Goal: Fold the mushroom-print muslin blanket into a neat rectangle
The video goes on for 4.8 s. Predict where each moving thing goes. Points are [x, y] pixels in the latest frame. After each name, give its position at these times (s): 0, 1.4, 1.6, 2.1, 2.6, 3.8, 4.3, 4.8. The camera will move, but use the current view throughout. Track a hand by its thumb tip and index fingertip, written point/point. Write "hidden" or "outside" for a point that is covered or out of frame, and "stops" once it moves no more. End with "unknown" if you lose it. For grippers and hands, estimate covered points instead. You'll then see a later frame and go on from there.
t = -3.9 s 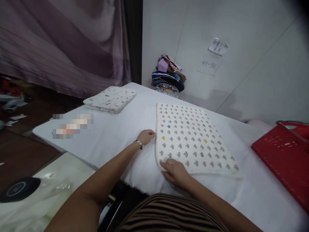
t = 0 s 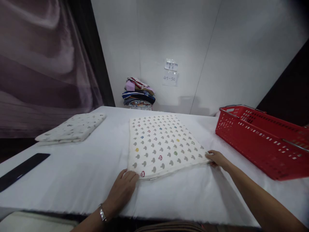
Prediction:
mushroom-print muslin blanket: [162, 139] [161, 139] [163, 140] [164, 140] [164, 140] [159, 150] [159, 140] [156, 137]
left hand: [133, 181]/[140, 180] [134, 181]/[139, 180] [133, 181]/[139, 180] [134, 183]/[140, 181] [131, 184]/[139, 180] [111, 183]/[113, 183] [127, 126]/[126, 127] [130, 124]/[131, 125]
right hand: [205, 154]/[206, 155] [211, 157]/[206, 150] [214, 160]/[205, 154] [213, 162]/[206, 155] [210, 159]/[207, 157] [221, 166]/[213, 160] [188, 119]/[188, 121] [178, 120]/[179, 123]

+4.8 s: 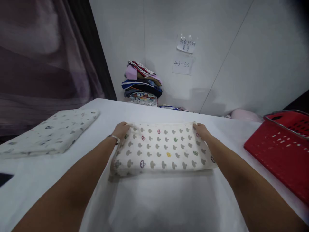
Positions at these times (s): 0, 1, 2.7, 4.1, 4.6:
mushroom-print muslin blanket: [163, 147] [160, 148] [185, 162] [194, 176] [191, 172]
left hand: [129, 127]/[130, 128] [130, 129]/[129, 130] [152, 182]/[152, 181] [147, 168]/[143, 167] [146, 160]/[146, 159]

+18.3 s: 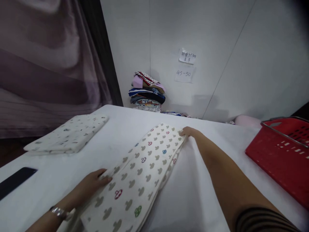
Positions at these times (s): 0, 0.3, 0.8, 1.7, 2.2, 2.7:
mushroom-print muslin blanket: [146, 164] [163, 157] [181, 165] stops
left hand: [110, 177]/[108, 173] [134, 147]/[132, 142] [149, 166]/[150, 159] [166, 180]/[167, 176] [173, 181]/[175, 178] [174, 181]/[176, 178]
right hand: [180, 136]/[181, 133] [209, 152]/[209, 149] [237, 184]/[237, 189] [191, 183]/[187, 181] [193, 184]/[188, 180] [195, 184]/[191, 181]

